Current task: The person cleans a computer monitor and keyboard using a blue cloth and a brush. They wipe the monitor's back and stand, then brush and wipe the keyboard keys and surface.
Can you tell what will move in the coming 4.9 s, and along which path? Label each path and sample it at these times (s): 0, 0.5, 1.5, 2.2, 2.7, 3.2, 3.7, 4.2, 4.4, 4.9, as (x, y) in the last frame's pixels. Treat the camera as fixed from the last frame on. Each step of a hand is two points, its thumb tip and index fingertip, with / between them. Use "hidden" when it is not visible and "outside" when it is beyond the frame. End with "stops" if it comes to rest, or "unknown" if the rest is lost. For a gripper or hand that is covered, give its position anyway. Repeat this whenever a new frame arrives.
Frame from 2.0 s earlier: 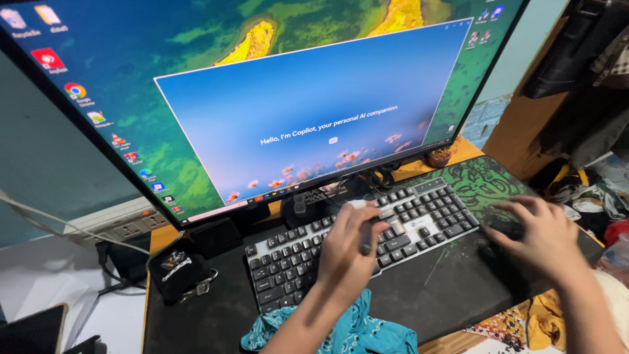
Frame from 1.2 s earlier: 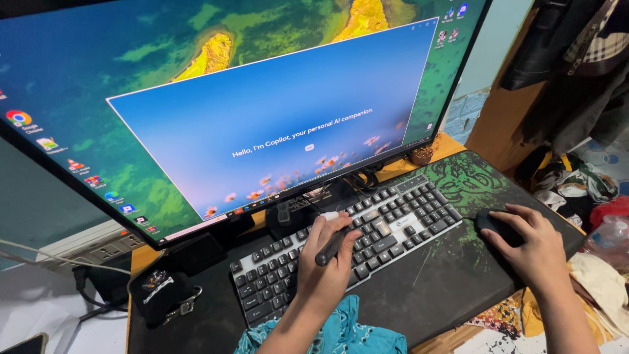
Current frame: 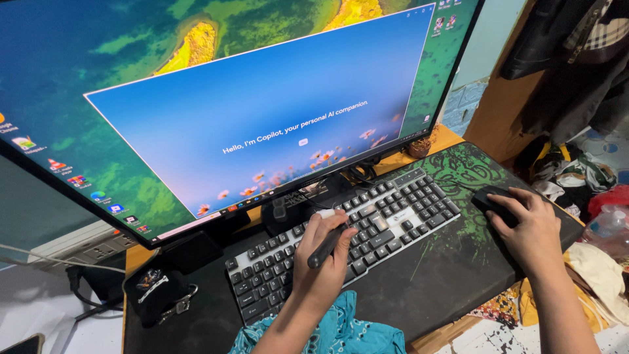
black brush with red collar: (328, 244) (325, 244) (480, 179) (481, 176) (501, 167) (439, 196) (438, 184) (461, 176) (438, 193) (508, 174)
black computer mouse: (496, 203) (496, 201) (512, 217) stops
left hand: (353, 229)/(342, 219) (352, 229)/(341, 218) (400, 299)/(394, 291) (389, 308)/(392, 283) (389, 309)/(392, 282) (393, 309)/(394, 282) (393, 312)/(394, 282) (394, 311)/(394, 284) (395, 312)/(396, 283) (391, 215)/(385, 209)
right hand: (490, 216)/(492, 196) (491, 214)/(492, 196) (425, 202)/(437, 188) (425, 189)/(436, 174) (468, 161)/(474, 159) (403, 199)/(407, 196) (406, 195)/(412, 193) (413, 193)/(418, 193) (407, 203)/(414, 200) (473, 177)/(475, 183)

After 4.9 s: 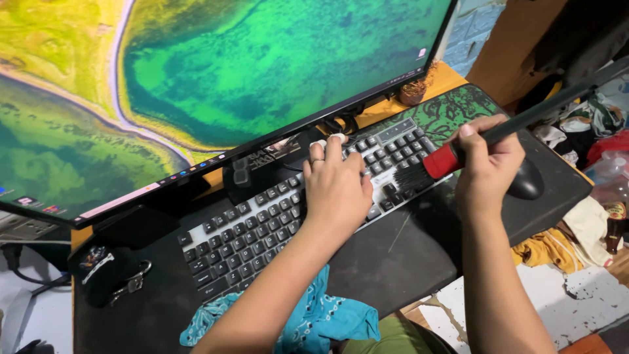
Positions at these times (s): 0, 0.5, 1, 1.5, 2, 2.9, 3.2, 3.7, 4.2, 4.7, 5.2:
black brush with red collar: (511, 126) (512, 134) (514, 136) (482, 138) (431, 165) (467, 170) (480, 180) (421, 227) (433, 224) (412, 227) (396, 243)
black and silver keyboard: (312, 209) (312, 209) (312, 209) (312, 209) (312, 209) (290, 213) (277, 207) (265, 199) (271, 190) (272, 191) (271, 195)
left hand: (366, 180)/(359, 173) (369, 183)/(349, 158) (368, 180)/(350, 156) (324, 168)/(314, 169) (361, 238)/(331, 154) (341, 241)/(316, 156) (330, 233)/(325, 163) (313, 223)/(308, 158) (316, 217)/(312, 148) (314, 223)/(305, 154) (307, 225)/(292, 159)
right hand: (468, 130)/(469, 138) (470, 136)/(471, 140) (470, 137)/(474, 141) (435, 139)/(442, 138) (378, 174)/(388, 165) (408, 154)/(423, 152) (445, 160)/(459, 160) (387, 203)/(409, 207) (400, 200)/(419, 209) (386, 205)/(402, 209) (368, 224)/(371, 223)

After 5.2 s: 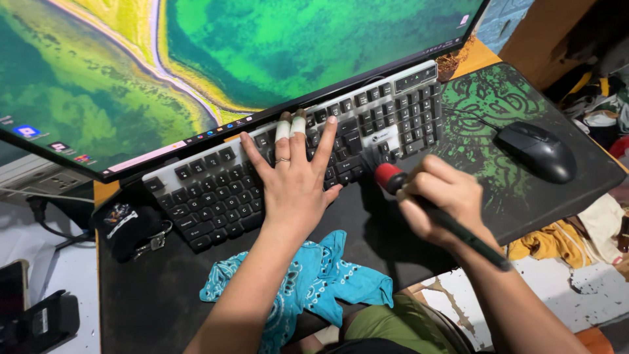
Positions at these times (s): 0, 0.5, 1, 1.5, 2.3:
black brush with red collar: (432, 209) (444, 174) (437, 181) (461, 153) (491, 109)
right hand: (403, 189)/(408, 188) (408, 155)/(418, 156) (409, 170)/(418, 168) (423, 120)/(441, 141) (459, 85)/(475, 103)

